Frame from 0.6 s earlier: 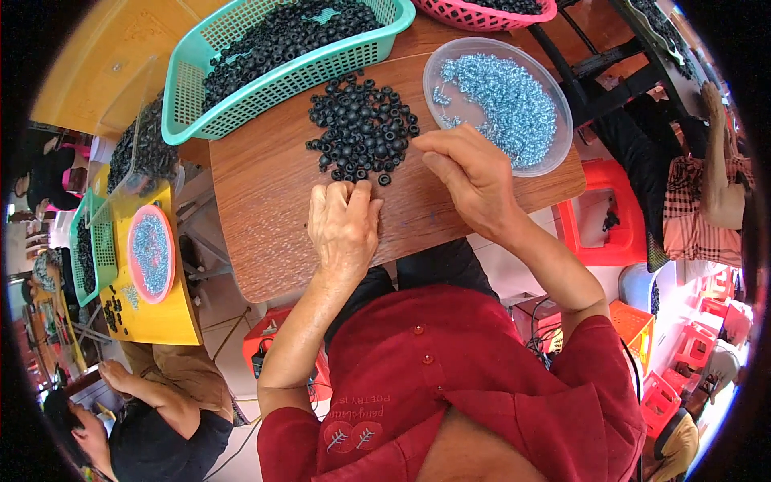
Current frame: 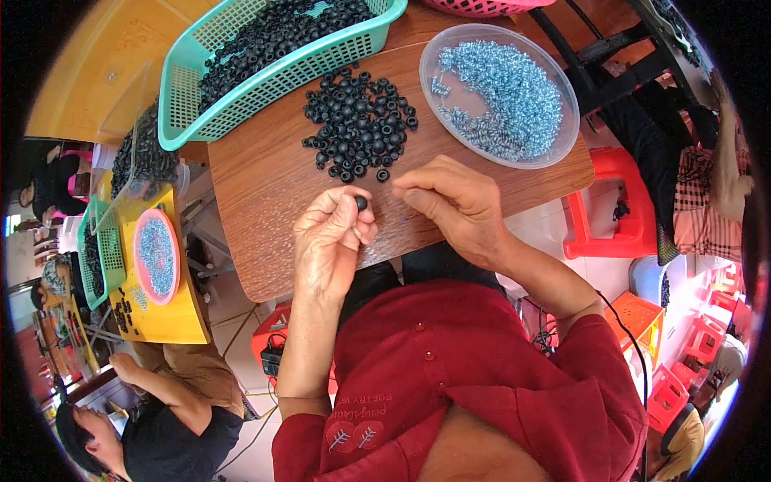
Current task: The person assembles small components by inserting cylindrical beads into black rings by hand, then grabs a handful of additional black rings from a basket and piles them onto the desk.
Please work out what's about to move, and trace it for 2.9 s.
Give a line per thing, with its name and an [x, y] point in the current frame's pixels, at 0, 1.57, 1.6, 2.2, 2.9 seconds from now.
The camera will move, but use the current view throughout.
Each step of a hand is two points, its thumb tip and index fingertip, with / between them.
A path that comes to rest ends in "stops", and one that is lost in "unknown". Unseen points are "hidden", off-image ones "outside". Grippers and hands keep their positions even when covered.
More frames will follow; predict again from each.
black ring: [360, 202] [381, 203] stops
left hand: [353, 201]/[361, 200] [374, 206]/[384, 199] [376, 206]/[386, 198] [380, 206]/[390, 197] [378, 212]/[380, 191]
right hand: [410, 198]/[402, 184] [465, 94]/[463, 86] [469, 94]/[466, 86] [467, 100]/[462, 99] [396, 210]/[396, 199]

